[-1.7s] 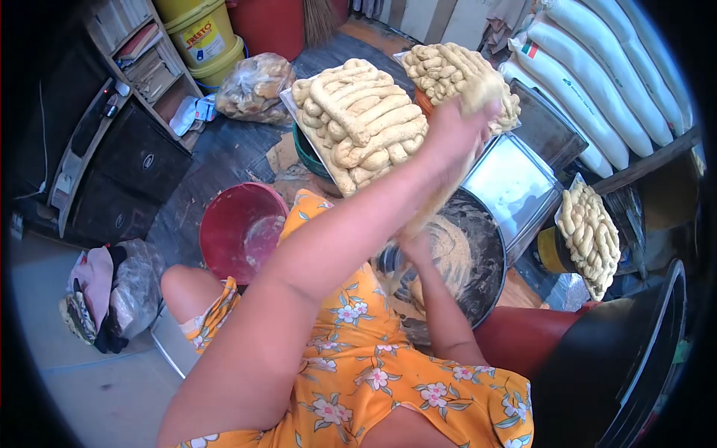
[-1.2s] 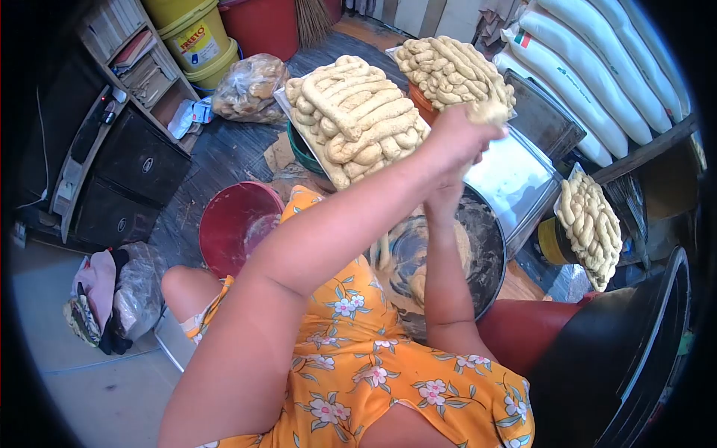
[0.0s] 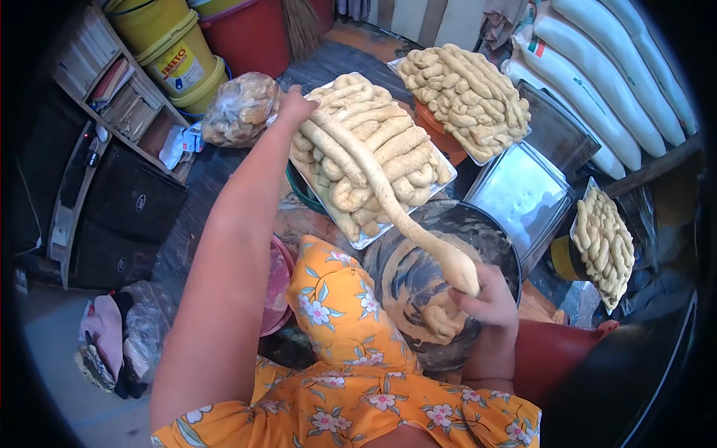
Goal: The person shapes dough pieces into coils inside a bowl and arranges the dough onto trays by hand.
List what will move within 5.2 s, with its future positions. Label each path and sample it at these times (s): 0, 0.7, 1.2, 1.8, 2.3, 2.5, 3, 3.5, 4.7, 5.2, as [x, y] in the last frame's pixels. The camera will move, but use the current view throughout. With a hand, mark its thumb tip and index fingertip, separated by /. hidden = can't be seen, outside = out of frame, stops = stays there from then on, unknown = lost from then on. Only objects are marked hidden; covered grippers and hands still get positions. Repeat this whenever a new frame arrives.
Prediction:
long thick dough rope: [384, 193] [345, 132] [372, 147] [376, 154] [389, 161] stops
slender dough rope: [440, 321] [440, 321] [440, 321] [440, 321] [440, 321] [440, 321] [403, 311] [416, 312] stops
left hand: [315, 99]/[297, 85] [321, 91]/[321, 97] [357, 109]/[351, 102] [341, 131]/[330, 120] [444, 202]/[436, 174] [455, 268]/[455, 244] [424, 263]/[420, 244] [425, 271]/[422, 255] [421, 272]/[418, 250] [419, 268]/[416, 246]
right hand: [454, 295]/[456, 276] [363, 146]/[379, 122] [392, 161]/[395, 151] [401, 186]/[402, 173] [454, 200]/[467, 187] [459, 278]/[472, 275] [393, 304]/[397, 302] [482, 272]/[479, 272] [445, 315]/[442, 309] [410, 321]/[425, 311]

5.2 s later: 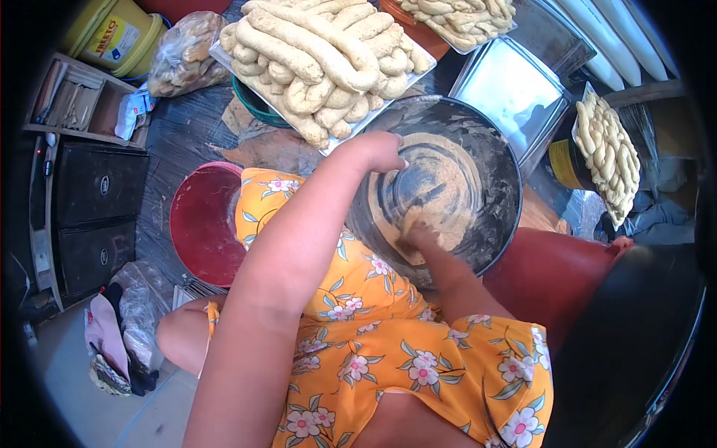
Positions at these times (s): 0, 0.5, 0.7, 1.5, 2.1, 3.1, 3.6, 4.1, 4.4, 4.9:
long dough rope: hidden hidden hidden [423, 168] [381, 207] [385, 218] [382, 212] [377, 209] [376, 204] [423, 188]
slender dough rope: [412, 226] [437, 157] [438, 177] stops
left hand: [405, 168]/[398, 144] [407, 165]/[400, 143] [407, 165]/[400, 144] [405, 163]/[397, 142] [406, 159]/[398, 138] [404, 159]/[399, 138] [405, 161]/[398, 139] [409, 158]/[404, 138] [408, 158]/[401, 138] [417, 207]/[440, 172]
right hand: [405, 235]/[420, 223] [448, 155]/[442, 144] [451, 215]/[462, 216] [442, 155]/[441, 152] [390, 240]/[387, 226] [400, 207]/[393, 204] [387, 237]/[386, 238] [375, 226]/[374, 224] [381, 220]/[385, 219] [421, 193]/[416, 175]

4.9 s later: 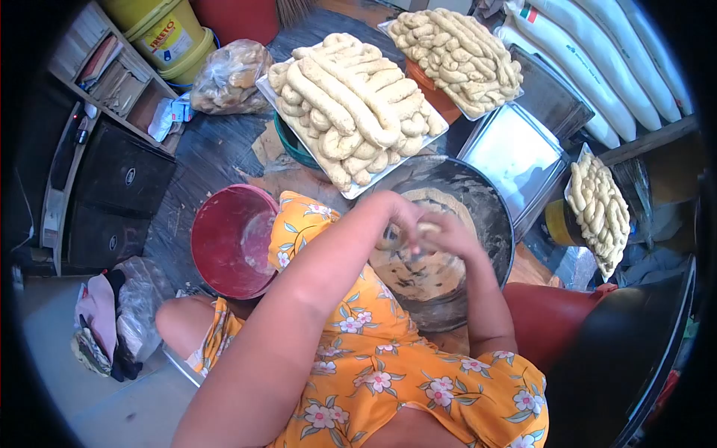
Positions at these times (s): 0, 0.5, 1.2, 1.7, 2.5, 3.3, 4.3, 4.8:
long dough rope: [426, 228] [449, 160] [380, 85] [391, 93] [391, 86] [380, 86] stops
slender dough rope: [438, 231] [438, 231] [438, 231] [438, 231] [438, 231] [389, 255] [509, 148] [369, 38]
left hand: [419, 248]/[441, 222] [508, 110]/[495, 89] [324, 17]/[296, 14] [406, 106]/[396, 96] unknown
right hand: [424, 237]/[421, 223] [399, 217]/[407, 206] [405, 132]/[409, 97] [450, 134]/[440, 123] [417, 99]/[420, 77] [379, 275]/[375, 275] [439, 223]/[444, 212] [434, 178]/[427, 171]

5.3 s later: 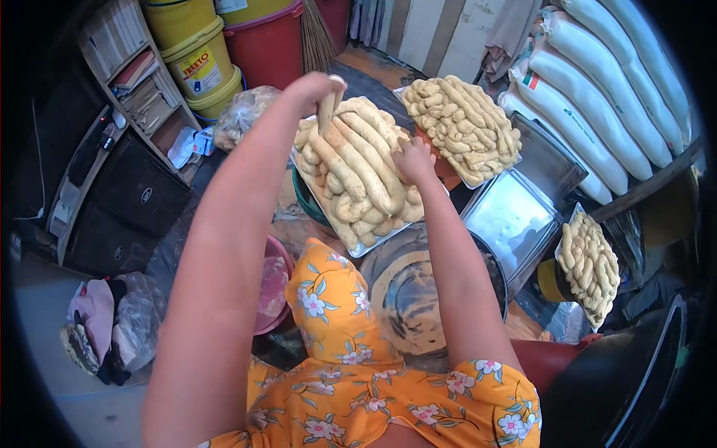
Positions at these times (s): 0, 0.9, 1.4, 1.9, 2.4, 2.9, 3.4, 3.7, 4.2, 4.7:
slender dough rope: [342, 103] [334, 117] [334, 125] [340, 123] stops
left hand: [344, 85]/[342, 91] [304, 121]/[327, 123] [291, 210]/[299, 199] [234, 265]/[235, 248] [226, 288]/[222, 268] [222, 288]/[219, 271] [221, 286]/[219, 267] [214, 277]/[211, 264] [239, 280]/[234, 271] [237, 282]/[236, 274]
right hand: [394, 152]/[402, 140] [337, 127]/[331, 113] [341, 135]/[341, 120] [266, 154]/[267, 144] [231, 277]/[215, 257] [214, 261]/[215, 256] [219, 264]/[222, 260] [220, 267]/[219, 262] [243, 265]/[244, 259] [240, 267]/[238, 261]

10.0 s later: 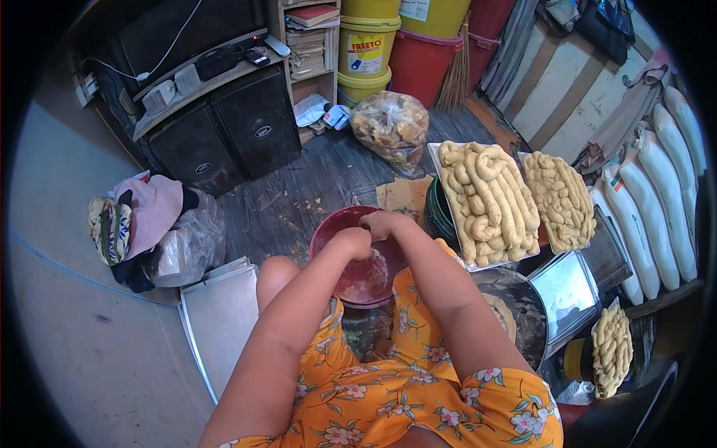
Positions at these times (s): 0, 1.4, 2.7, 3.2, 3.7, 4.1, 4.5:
left hand: [366, 255]/[360, 249] [365, 255]/[360, 250] [365, 254]/[361, 250] [366, 254]/[362, 251] [368, 254]/[362, 250] [397, 238]/[394, 214] [517, 276]/[521, 256]
right hand: [370, 242]/[362, 229] [372, 242]/[362, 229] [371, 241]/[361, 229] [372, 242]/[363, 228] [371, 240]/[364, 228] [407, 224]/[399, 202] [526, 291]/[519, 286]

